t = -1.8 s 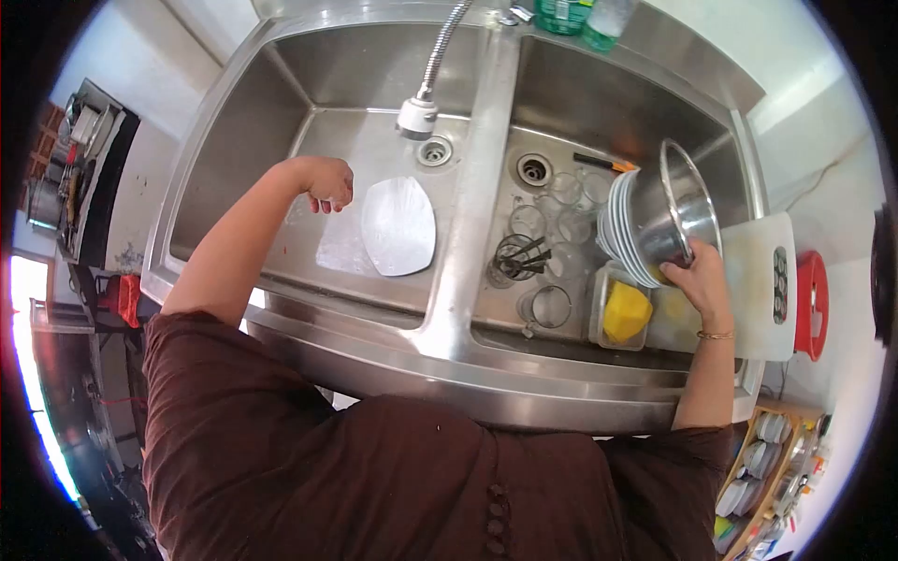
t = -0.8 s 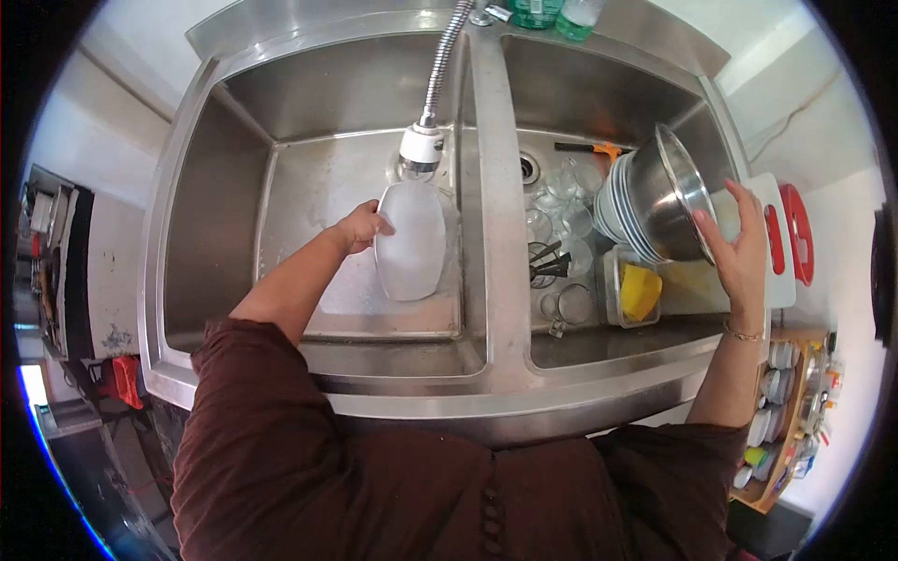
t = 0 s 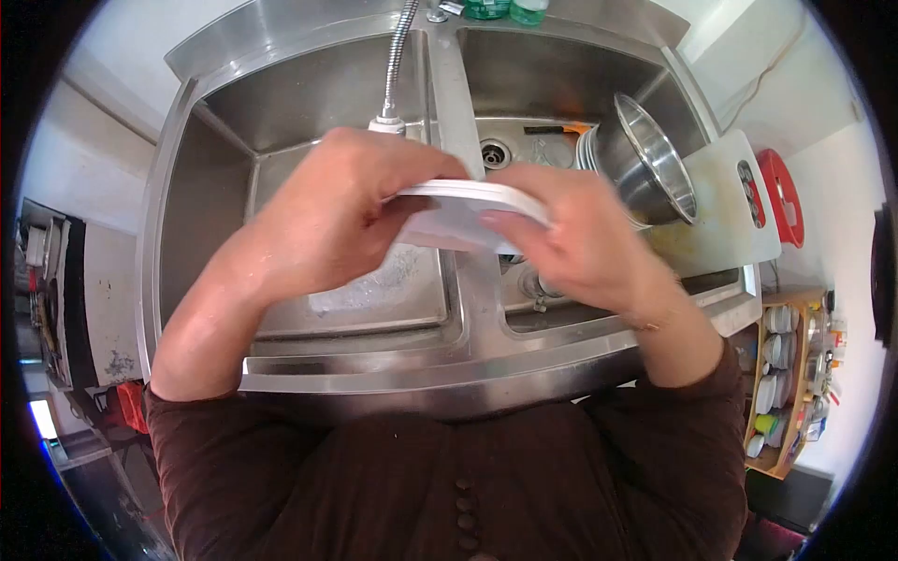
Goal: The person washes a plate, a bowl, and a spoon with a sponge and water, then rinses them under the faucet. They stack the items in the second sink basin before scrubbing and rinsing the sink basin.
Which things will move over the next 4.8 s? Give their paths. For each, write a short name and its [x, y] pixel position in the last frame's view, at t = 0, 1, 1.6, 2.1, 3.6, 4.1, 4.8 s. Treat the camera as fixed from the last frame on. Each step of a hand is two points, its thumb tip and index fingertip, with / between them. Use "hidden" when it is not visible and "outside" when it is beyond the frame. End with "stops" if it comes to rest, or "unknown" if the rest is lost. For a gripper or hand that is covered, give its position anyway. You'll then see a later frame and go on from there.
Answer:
white squarish plates: [463, 215] [547, 289] [544, 299] [545, 286] hidden hidden hidden
flexible faucet with white spray head: [387, 123] [387, 123] [387, 123] [387, 123] [259, 57] [251, 62] [276, 90]
left hand: [416, 210]/[460, 177] [311, 257]/[307, 233] [311, 256]/[306, 235] [306, 251]/[299, 228] [262, 230]/[255, 208] [223, 217]/[217, 201] [234, 169]/[235, 147]
right hand: [492, 212]/[491, 194] [558, 283]/[554, 279] [546, 301]/[536, 288] [532, 314]/[525, 272] [239, 78]/[270, 43] [233, 84]/[256, 47] [253, 115]/[268, 72]

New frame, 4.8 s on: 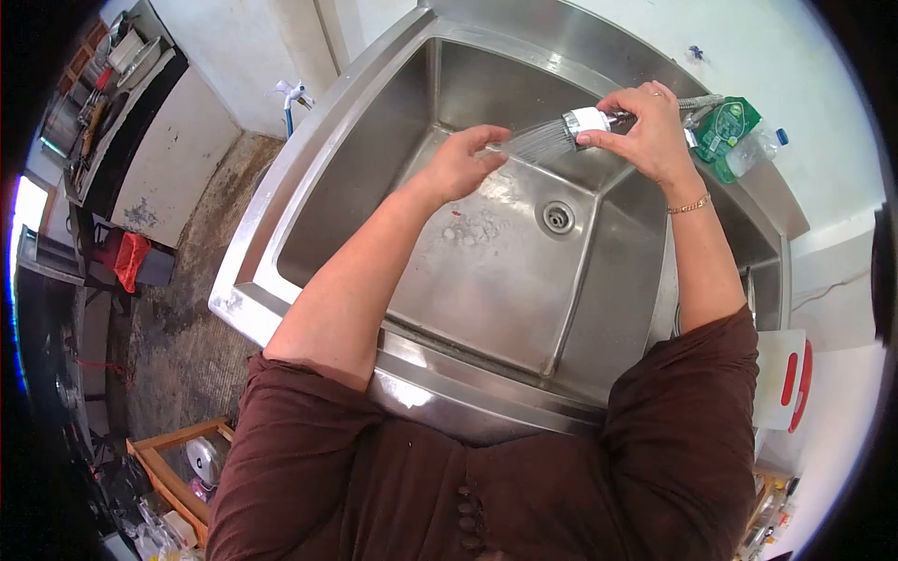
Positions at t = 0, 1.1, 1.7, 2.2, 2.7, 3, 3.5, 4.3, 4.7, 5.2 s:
flexible faucet with white spray head: [591, 122] [579, 139] stops
left hand: [503, 151]/[502, 127] [489, 160]/[484, 157] [442, 113]/[428, 106] [394, 188]/[392, 170] [397, 194]/[391, 172] [392, 205]/[388, 182] [402, 212]/[400, 185] [411, 226]/[409, 199] [410, 220]/[407, 192] [412, 214]/[408, 185]
right hand: [586, 137]/[609, 110] [514, 185]/[511, 195] [491, 142]/[489, 148] [384, 239]/[381, 208] [475, 230]/[487, 215] [392, 277]/[377, 257] [407, 266]/[402, 239] [421, 208]/[416, 184] [542, 200]/[555, 197] [471, 238]/[475, 236]

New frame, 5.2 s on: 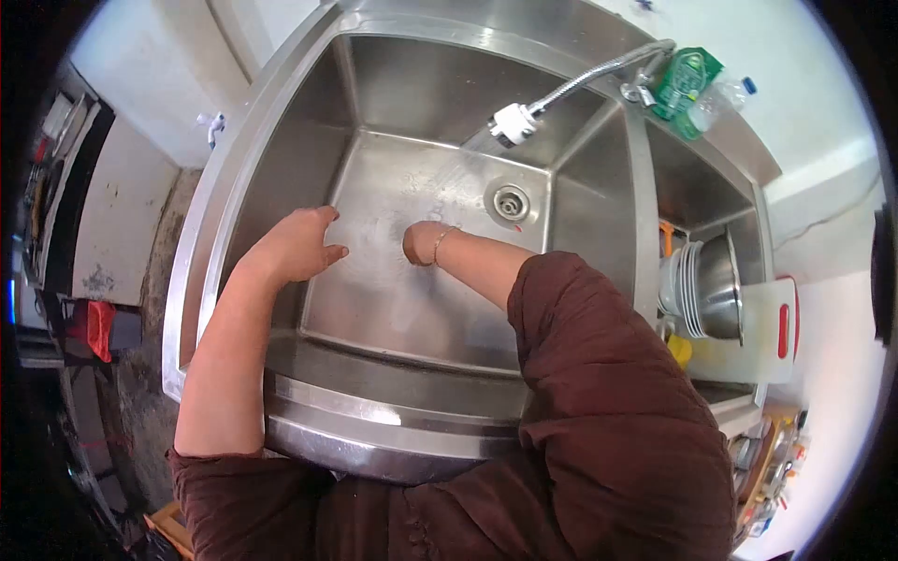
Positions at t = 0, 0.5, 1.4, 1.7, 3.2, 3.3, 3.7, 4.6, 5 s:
left hand: [341, 246]/[331, 212] [342, 253]/[332, 216] [328, 244]/[318, 212] [326, 244]/[316, 212] [313, 231]/[306, 198] [316, 234]/[309, 199] [340, 250]/[334, 215] [350, 266]/[348, 231] [352, 280]/[353, 242]
right hand: [420, 246]/[423, 242] [400, 199]/[403, 206] [486, 183]/[499, 163] [502, 207]/[520, 204] [391, 255]/[382, 240] [358, 307]/[343, 288] [417, 235]/[416, 225] [458, 178]/[465, 166] [475, 178]/[482, 176]

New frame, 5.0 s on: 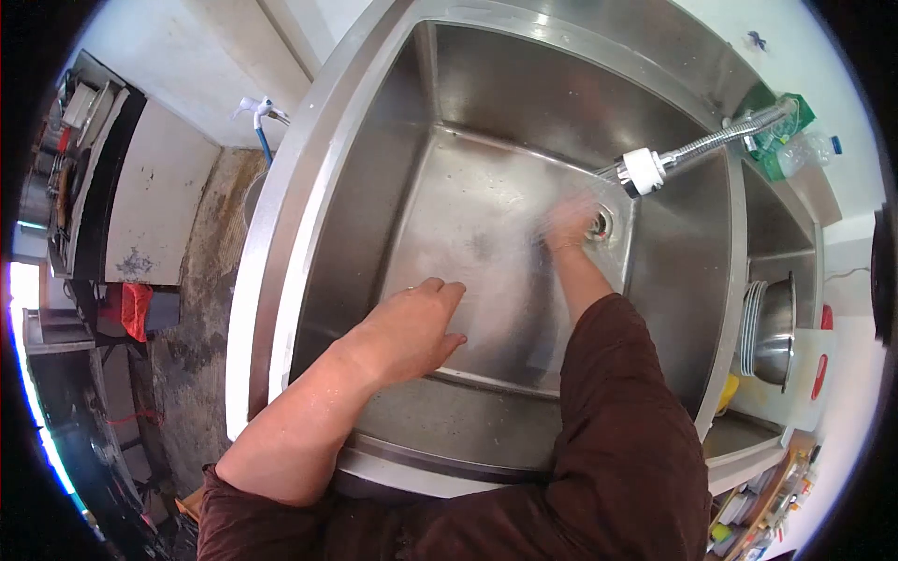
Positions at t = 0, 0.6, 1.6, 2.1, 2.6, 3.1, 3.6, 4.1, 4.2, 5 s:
left hand: [455, 332]/[454, 285] [453, 345]/[453, 301] [444, 319]/[445, 277] [455, 328]/[452, 296] [446, 313]/[439, 280] [411, 244]/[413, 222] [446, 274]/[438, 261] [444, 281]/[437, 256] [443, 279]/[438, 256] [436, 265]/[429, 246]
right hand: [563, 193]/[568, 190] [495, 171]/[507, 148] [421, 325]/[410, 294] [449, 368]/[424, 347] [514, 179]/[509, 189] [361, 378]/[352, 376] [499, 397]/[521, 401] [498, 233]/[487, 246] [540, 198]/[525, 207] [353, 377]/[339, 367]

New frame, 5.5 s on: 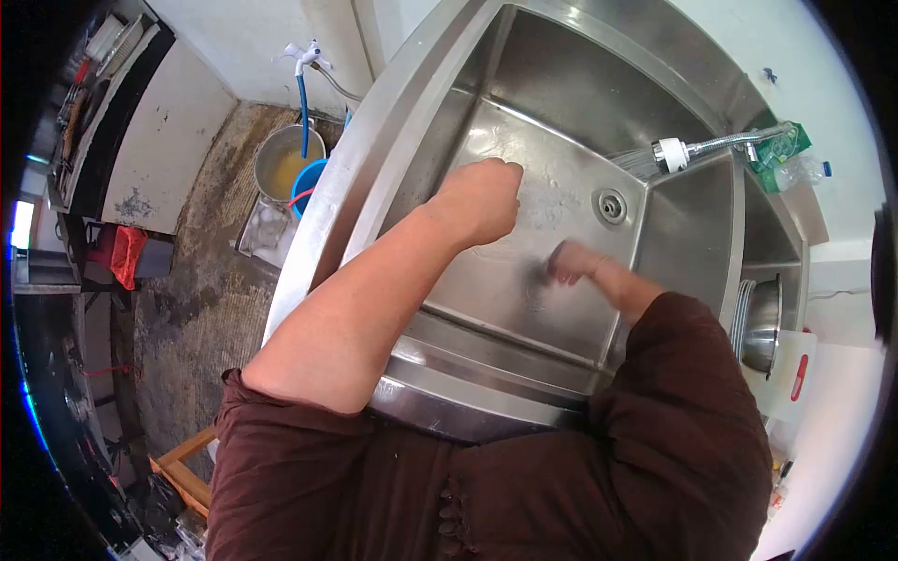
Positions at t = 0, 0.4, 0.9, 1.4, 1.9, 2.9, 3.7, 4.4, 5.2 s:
left hand: [505, 198]/[501, 185] [503, 190]/[496, 178] [509, 103]/[503, 89] [519, 122]/[509, 112] [510, 133]/[505, 119] [482, 193]/[471, 173] [473, 186]/[467, 165] [475, 189]/[463, 163] [481, 161]/[472, 150]
right hand: [554, 268]/[555, 274] [603, 141]/[595, 140] [503, 34]/[488, 36] [526, 213]/[519, 213] [587, 149]/[568, 148] [602, 169]/[586, 168] [623, 164]/[607, 163] [602, 79]/[600, 85] [585, 145]/[569, 148]

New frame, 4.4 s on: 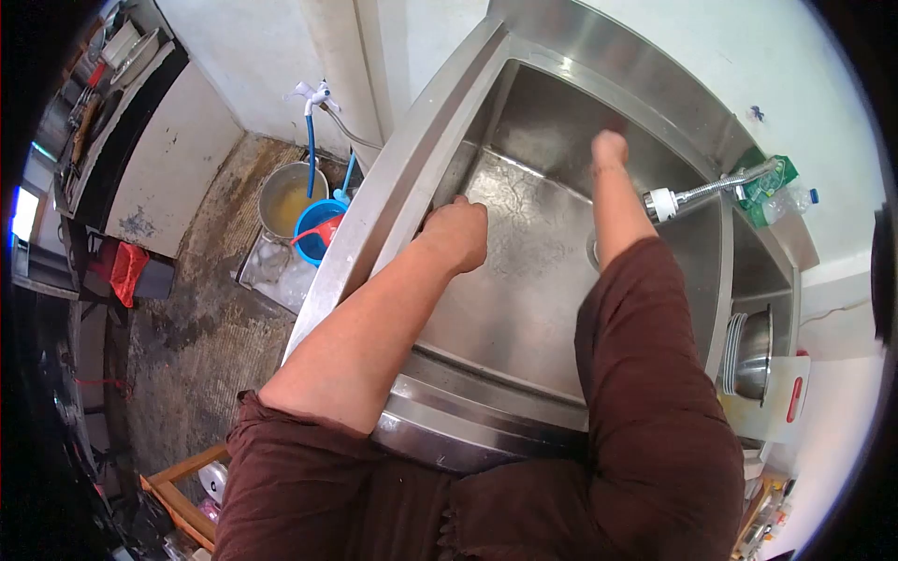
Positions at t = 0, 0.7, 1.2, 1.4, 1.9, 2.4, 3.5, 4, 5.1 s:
flexible faucet with white spray head: [666, 203] [666, 203] [666, 203] [666, 203] [666, 203] [666, 203] [666, 203] [666, 203] [723, 301]
left hand: [478, 242]/[467, 217] [485, 217]/[476, 204] [490, 210]/[475, 206] [494, 216]/[476, 210] [477, 223]/[473, 210] [487, 225]/[474, 212] [479, 223]/[481, 219] [483, 223]/[474, 210] [472, 228]/[465, 200]
right hand: [598, 129]/[596, 135] [580, 196]/[566, 200] [488, 391]/[470, 385] [598, 418]/[597, 431] [594, 197]/[584, 202] [590, 199]/[574, 209] [616, 426]/[608, 420] [647, 217]/[650, 239] [727, 277]/[731, 273]

